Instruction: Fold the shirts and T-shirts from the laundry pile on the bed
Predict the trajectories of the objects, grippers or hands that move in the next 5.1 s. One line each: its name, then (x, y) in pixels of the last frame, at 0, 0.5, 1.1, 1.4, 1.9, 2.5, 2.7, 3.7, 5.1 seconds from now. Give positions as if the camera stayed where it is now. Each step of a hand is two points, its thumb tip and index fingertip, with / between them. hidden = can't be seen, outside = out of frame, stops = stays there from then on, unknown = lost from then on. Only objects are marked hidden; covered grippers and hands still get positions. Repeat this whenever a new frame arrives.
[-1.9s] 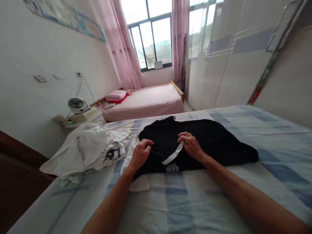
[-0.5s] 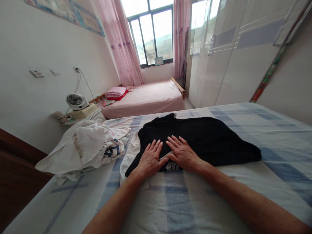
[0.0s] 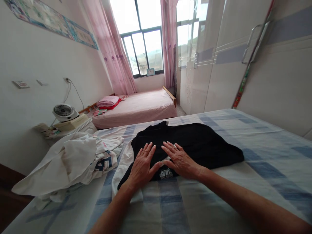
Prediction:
black polo shirt with white collar: (181, 146) (177, 151) (176, 154) (177, 153) (177, 153) (178, 156) (177, 156) (180, 159) (177, 154)
left hand: (161, 163)/(157, 147) (165, 170)/(162, 154) (152, 145)/(153, 138) (143, 134)/(144, 132) (144, 131)/(145, 130) (142, 153)/(150, 147) (141, 147)/(147, 145) (135, 139)/(137, 137) (149, 137)/(148, 141)
right hand: (163, 163)/(160, 148) (209, 146)/(208, 139) (171, 138)/(168, 134) (191, 125)/(187, 122) (197, 123)/(195, 123) (210, 134)/(207, 133) (212, 131)/(206, 131) (208, 120)/(206, 121) (168, 131)/(167, 130)

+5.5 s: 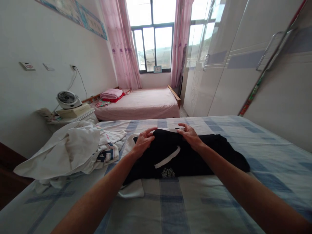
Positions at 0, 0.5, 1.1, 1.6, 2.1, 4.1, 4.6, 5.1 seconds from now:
black polo shirt with white collar: (183, 156) (184, 158) (182, 158) (184, 157) (185, 157) (206, 150) (206, 153) (208, 154)
left hand: (156, 140)/(157, 130) (163, 148)/(163, 141) (159, 148)/(158, 141) (127, 155)/(125, 160) (135, 159)/(134, 165) (185, 138)/(180, 138) (184, 142)/(181, 130) (200, 153)/(198, 141)
right hand: (177, 131)/(177, 127) (188, 142)/(186, 134) (204, 138)/(207, 130) (174, 157)/(171, 146) (175, 156)/(172, 146) unknown

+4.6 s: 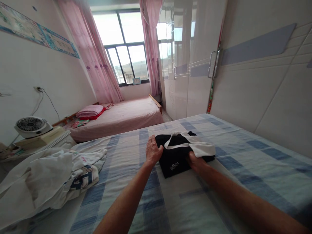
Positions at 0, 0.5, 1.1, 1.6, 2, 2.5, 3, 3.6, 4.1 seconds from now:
black polo shirt with white collar: (181, 152) (182, 152) (183, 152) (176, 142) (175, 154) (145, 123) (156, 149) (154, 166) (151, 186)
left hand: (162, 146)/(158, 136) (175, 153)/(173, 143) (154, 154)/(163, 143) (170, 139)/(171, 135) (151, 138)/(154, 119) (116, 108)/(122, 102) (111, 104)/(115, 95) (92, 125)/(101, 115) (122, 157)/(126, 150)
right hand: (184, 150)/(181, 143) (202, 141)/(203, 135) (168, 172)/(169, 152) (173, 151)/(176, 131) (182, 124)/(176, 125) (161, 105)/(155, 100) (165, 90)/(163, 85) (167, 103)/(164, 96) (158, 149)/(157, 146)

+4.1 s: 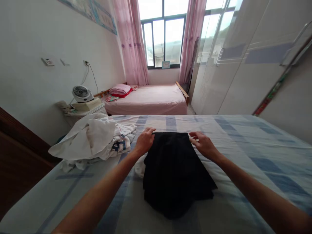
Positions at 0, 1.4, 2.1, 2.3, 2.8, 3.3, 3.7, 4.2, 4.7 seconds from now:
left hand: (153, 136)/(157, 131) (143, 178)/(153, 174) (141, 184)/(149, 185) (147, 140)/(147, 145) (155, 132)/(152, 138) (154, 131)/(152, 138) (155, 131)/(155, 129) (161, 137)/(158, 132) (156, 136)/(157, 135)
right hand: (190, 139)/(188, 136) (208, 188)/(199, 184) (214, 185)/(209, 185) (202, 144)/(200, 148) (187, 133)/(189, 140) (188, 131)/(188, 137) (186, 130)/(188, 127) (182, 139)/(185, 132) (185, 135)/(182, 133)

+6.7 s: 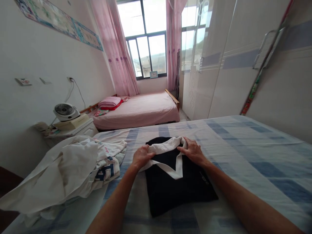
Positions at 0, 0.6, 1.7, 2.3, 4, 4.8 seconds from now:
black polo shirt with white collar: (176, 174) (177, 173) (175, 168) (172, 168) (187, 155) (271, 153)
left hand: (155, 154)/(152, 153) (154, 145)/(153, 139) (181, 197)/(181, 178) (186, 219)/(189, 190) (161, 183)/(165, 171) (165, 185)/(167, 175)
right hand: (179, 147)/(182, 139) (186, 140)/(193, 133) (207, 178)/(209, 182) (174, 162)/(174, 153) (201, 151)/(201, 149) outside

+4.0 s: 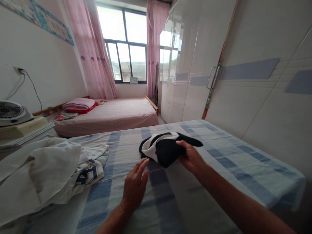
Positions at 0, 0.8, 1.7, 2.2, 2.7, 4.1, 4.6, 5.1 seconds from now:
black polo shirt with white collar: (167, 148) (216, 143) (194, 137) stops
white T-shirt with pink print: (37, 177) (37, 177) (37, 177) (14, 190) (24, 185) (137, 185) (167, 165) (162, 179)
left hand: (147, 171)/(150, 161) (149, 176)/(151, 168) (152, 176)/(151, 170) (67, 160)/(59, 151) (82, 156)/(91, 150) (107, 161)/(110, 161) (133, 179)/(132, 180) (132, 166)/(128, 171)
right hand: (176, 142)/(176, 141) (235, 144)/(239, 147) (161, 158)/(158, 153) (161, 159)/(158, 154) (161, 159)/(158, 153) (160, 174)/(158, 176) unknown

